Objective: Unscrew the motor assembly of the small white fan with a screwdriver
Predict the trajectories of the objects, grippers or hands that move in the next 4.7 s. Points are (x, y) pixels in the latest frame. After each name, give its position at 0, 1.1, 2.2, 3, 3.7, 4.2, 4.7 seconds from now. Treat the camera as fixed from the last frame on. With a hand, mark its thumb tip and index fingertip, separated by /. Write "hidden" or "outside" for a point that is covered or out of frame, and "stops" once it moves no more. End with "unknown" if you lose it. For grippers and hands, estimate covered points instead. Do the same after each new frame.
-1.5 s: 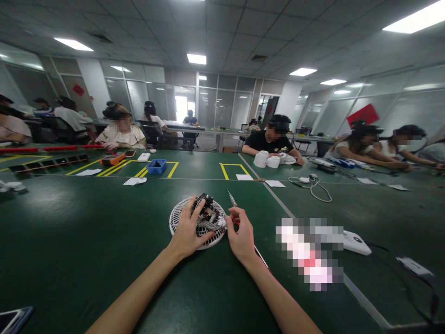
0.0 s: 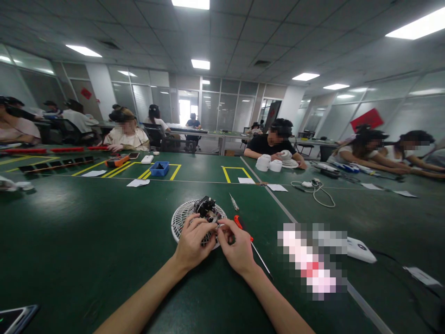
red and black screwdriver: (243, 230) (241, 227) (239, 224) (251, 218) stops
left hand: (213, 231)/(218, 227) (209, 232)/(215, 230) (215, 231)/(215, 232) (210, 226)/(212, 222) (208, 225)/(208, 221) stops
right hand: (219, 229)/(216, 223) (239, 228)/(237, 217) (236, 218)/(242, 207) (247, 209)/(258, 213) (246, 212)/(257, 210) (250, 213)/(258, 210) (248, 214)/(257, 215)

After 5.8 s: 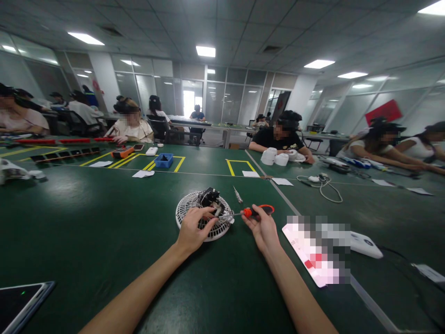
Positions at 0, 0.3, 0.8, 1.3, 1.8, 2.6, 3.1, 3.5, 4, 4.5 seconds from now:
small white fan with black motor: (204, 214) (205, 215) (204, 216) (203, 223) (202, 222) (200, 226) stops
red and black screwdriver: (253, 212) (255, 211) (262, 210) (262, 211) stops
left hand: (216, 218)/(214, 210) (219, 221)/(216, 206) (214, 204)/(204, 190) (213, 207)/(202, 201) (213, 207)/(202, 202) (210, 204)/(206, 186) (212, 206)/(216, 196) stops
right hand: (250, 203)/(257, 207) (253, 201)/(260, 207) (261, 198)/(267, 207) (261, 198)/(268, 207) (258, 200)/(266, 208) (261, 210)/(267, 211) (257, 203)/(263, 210) (260, 207)/(263, 207) (259, 210)/(261, 211) (262, 210)/(263, 211)

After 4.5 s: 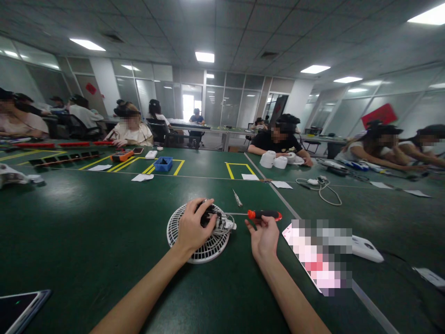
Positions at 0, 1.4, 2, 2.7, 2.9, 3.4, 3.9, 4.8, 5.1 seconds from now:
right hand: (262, 215)/(263, 216) (255, 209)/(257, 210) (252, 210)/(257, 213) (255, 214)/(258, 211) (252, 208)/(257, 213) (253, 204)/(260, 222) (257, 209)/(259, 210) (256, 210)/(256, 214) (251, 208)/(254, 216)

